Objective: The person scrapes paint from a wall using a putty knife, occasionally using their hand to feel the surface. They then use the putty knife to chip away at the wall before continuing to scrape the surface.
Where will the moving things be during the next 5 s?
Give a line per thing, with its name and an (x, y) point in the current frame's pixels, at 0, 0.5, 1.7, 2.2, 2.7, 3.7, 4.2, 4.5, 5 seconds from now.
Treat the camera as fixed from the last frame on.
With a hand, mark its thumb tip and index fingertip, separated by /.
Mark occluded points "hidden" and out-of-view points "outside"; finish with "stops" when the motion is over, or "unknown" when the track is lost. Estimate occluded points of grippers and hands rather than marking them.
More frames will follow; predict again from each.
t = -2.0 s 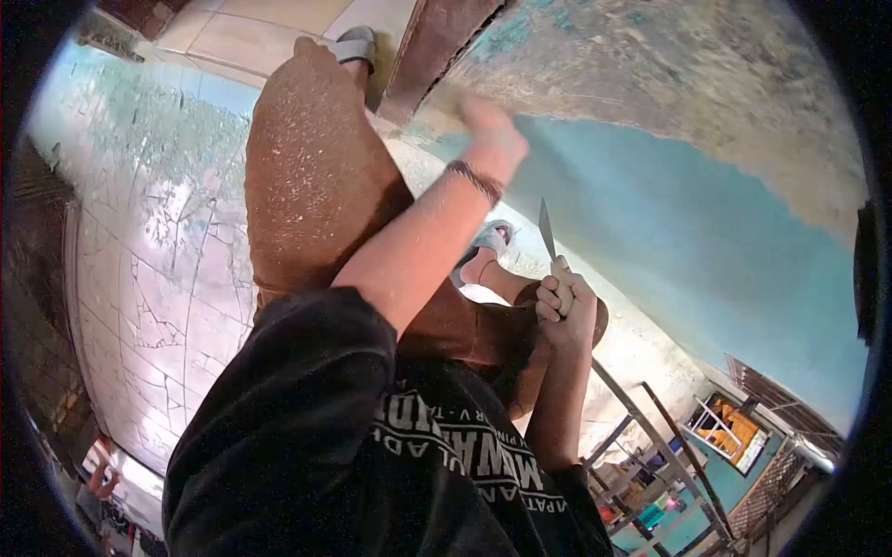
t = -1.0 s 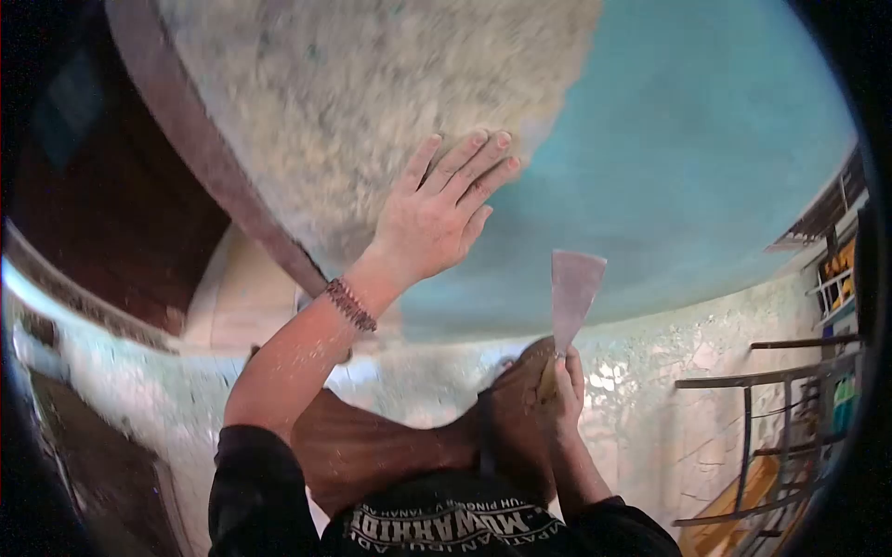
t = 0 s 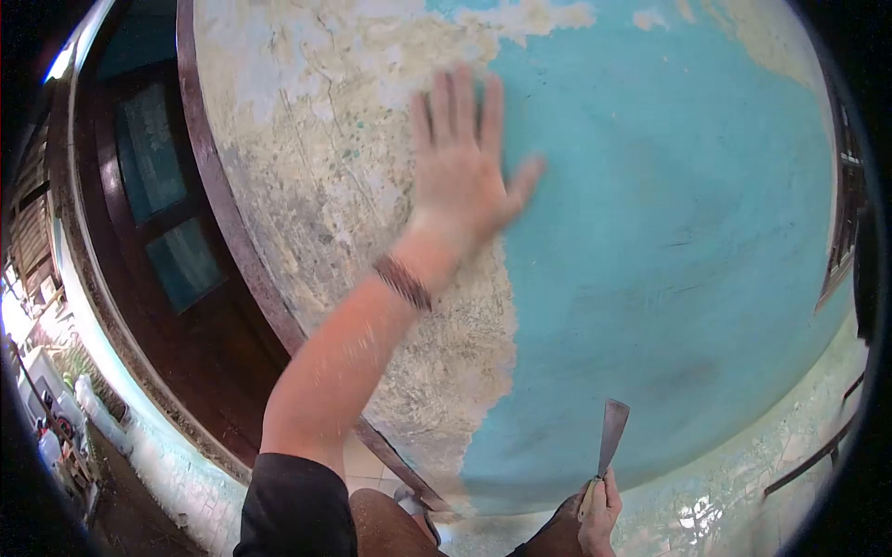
putty knife with wooden handle: (604, 464) (605, 447) (479, 339) (496, 379) (506, 415) (495, 448) (492, 456) (483, 466) (477, 469)
left hand: (547, 166)/(522, 89) (542, 191)/(525, 110) (476, 322)/(495, 292) (494, 369)/(509, 343) (484, 371)/(509, 343) (476, 399)/(485, 375) (451, 402)/(464, 386) (407, 414)/(430, 409) (399, 420)/(428, 416)
right hand: (600, 482)/(598, 462) (596, 469)/(605, 441) (473, 381)/(498, 333) (504, 410)/(509, 375) (514, 441)/(513, 404) (513, 478)/(509, 445) (509, 487)/(504, 454) (501, 493)/(495, 463) (497, 496)/(490, 469)

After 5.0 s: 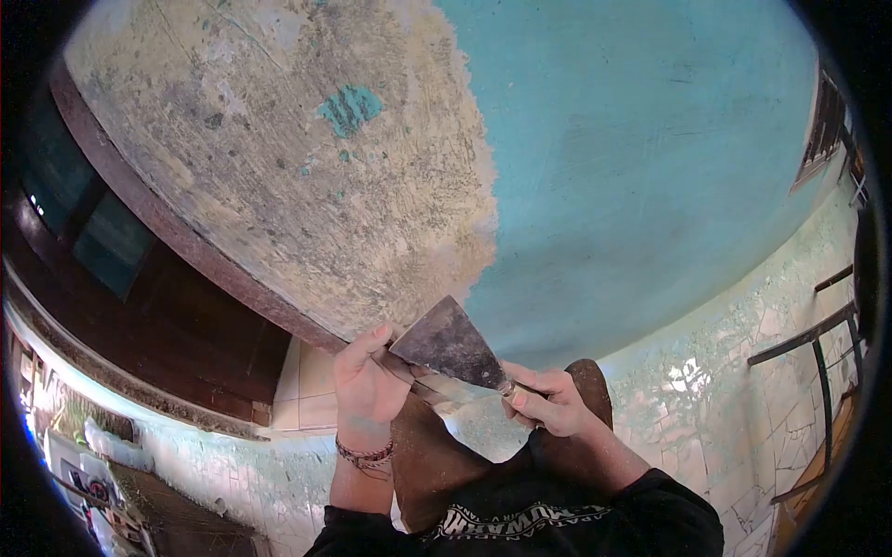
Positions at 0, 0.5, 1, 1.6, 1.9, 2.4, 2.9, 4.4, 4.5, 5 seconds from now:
putty knife with wooden handle: (484, 372) (485, 380) (504, 294) (501, 300) (496, 286) (493, 268) (488, 239) (473, 248) (466, 246) (462, 229)
left hand: (370, 334)/(406, 318) (402, 345)/(427, 303) (471, 288)/(493, 249) (498, 277)/(507, 250) (494, 267)/(501, 239) (490, 239)/(500, 211) (487, 203)/(499, 164) (476, 181)/(484, 160) (475, 196)/(484, 175) (470, 171)/(476, 156)
right hand: (513, 397)/(495, 365) (519, 398)/(490, 370) (517, 325)/(503, 287) (513, 323)/(505, 283) (512, 316)/(511, 271) (510, 298)/(504, 251) (509, 266)/(502, 207) (492, 269)/(489, 205) (483, 275)/(481, 210) (485, 260)/(476, 195)

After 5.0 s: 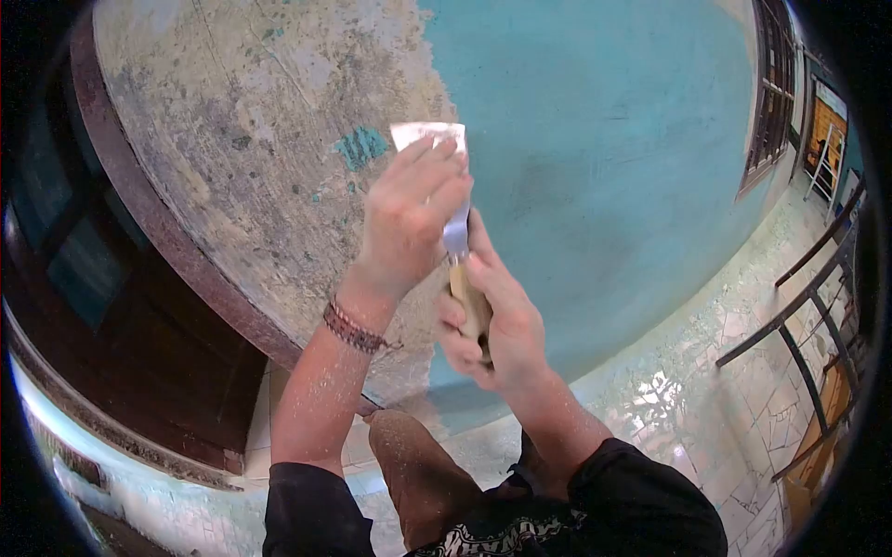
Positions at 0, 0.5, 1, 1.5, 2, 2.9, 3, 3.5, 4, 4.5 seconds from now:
putty knife with wooden handle: (454, 240) (459, 248) (464, 257) (464, 202) (466, 233) (464, 202) (468, 231) (458, 186) (461, 201) (455, 190)
left hand: (459, 196)/(464, 184) (463, 206)/(466, 197) (463, 204)/(465, 193) (466, 157)/(470, 145) (464, 173)/(466, 168) (466, 148)/(466, 144) (464, 175)/(465, 167) (460, 133)/(463, 125) (462, 148)/(462, 141) (459, 135)/(460, 127)
right hand: (477, 257)/(461, 216) (477, 264)/(467, 225) (481, 272)/(469, 232) (485, 215)/(474, 174) (486, 248)/(471, 208) (487, 218)/(473, 174) (490, 245)/(473, 205) (482, 196)/(466, 156) (486, 214)/(466, 176) (480, 204)/(465, 164)

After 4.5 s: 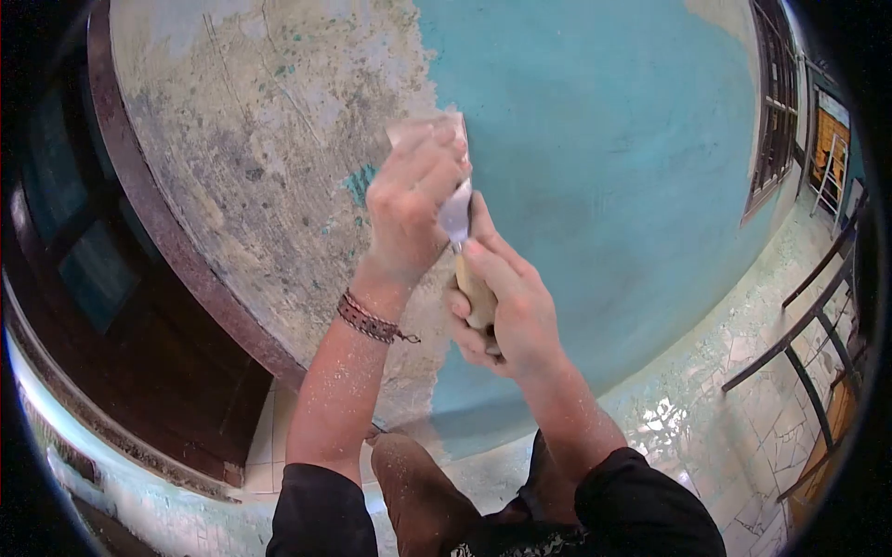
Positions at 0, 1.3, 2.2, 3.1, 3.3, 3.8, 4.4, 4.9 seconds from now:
putty knife with wooden handle: (456, 230) (456, 222) (441, 184) (441, 177) (443, 183) (438, 149) (443, 122) (448, 139)
left hand: (460, 176)/(461, 169) (459, 165)/(449, 164) (448, 131)/(443, 126) (447, 120)/(444, 111) (446, 122)/(440, 115) (446, 98)/(438, 91) (452, 79)/(447, 66) (449, 91)/(445, 76)
right hand: (477, 245)/(466, 204) (477, 239)/(466, 196) (462, 206)/(453, 157) (466, 197)/(451, 155) (464, 193)/(450, 150) (461, 163)/(451, 123) (471, 135)/(455, 103) (470, 153)/(447, 121)

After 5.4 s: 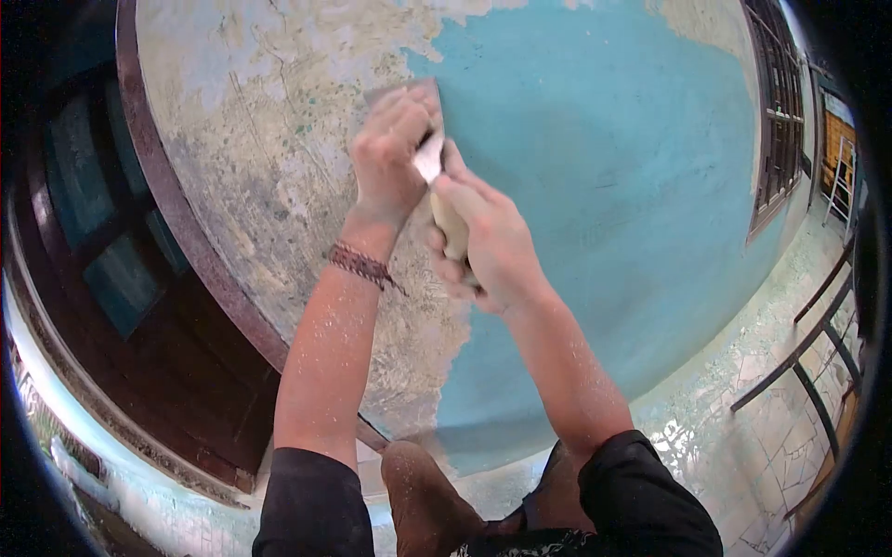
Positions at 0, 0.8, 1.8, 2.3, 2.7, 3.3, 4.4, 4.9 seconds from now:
putty knife with wooden handle: (429, 170) (394, 225) (357, 166) (364, 163) (380, 165) (393, 144) (371, 142) (372, 138)
left hand: (436, 126)/(433, 119) (408, 183)/(404, 174) (270, 228)/(297, 257) (278, 226)/(305, 262) (292, 222)/(317, 257) (332, 195)/(343, 223) (287, 198)/(311, 236) (294, 194)/(315, 227)
right hand: (448, 187)/(442, 156) (381, 258)/(364, 232) (338, 129)/(371, 145) (344, 120)/(373, 136) (357, 117)/(389, 136) (377, 105)/(404, 118) (358, 112)/(383, 123) (361, 108)/(388, 119)

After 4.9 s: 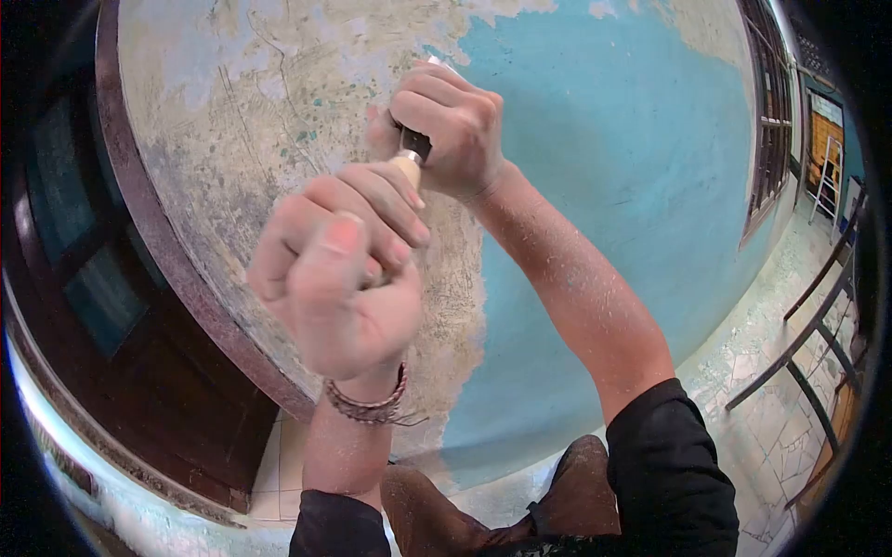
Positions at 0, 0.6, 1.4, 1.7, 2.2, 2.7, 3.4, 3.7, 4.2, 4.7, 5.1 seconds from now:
putty knife with wooden handle: (411, 153) (404, 143) (390, 146) (406, 164) (408, 163) (417, 170) (424, 167) (413, 161) (411, 158) (398, 214) (413, 187)
left hand: (325, 235)/(350, 277) (320, 214)/(341, 262) (289, 227)/(315, 273) (344, 248)/(351, 288) (310, 241)/(339, 295) (351, 239)/(356, 289) (354, 245)/(373, 288) (312, 222)/(333, 275) (303, 219)/(333, 277) (337, 295)/(361, 342) (362, 249)/(375, 283)
right hand: (383, 114)/(417, 128) (378, 100)/(414, 114) (369, 115)/(394, 126) (378, 114)/(409, 126) (389, 112)/(420, 130) (390, 125)/(414, 136) (399, 122)/(426, 136) (394, 121)/(421, 135) (397, 117)/(425, 133) (366, 163)/(398, 174) (389, 146)/(411, 154)

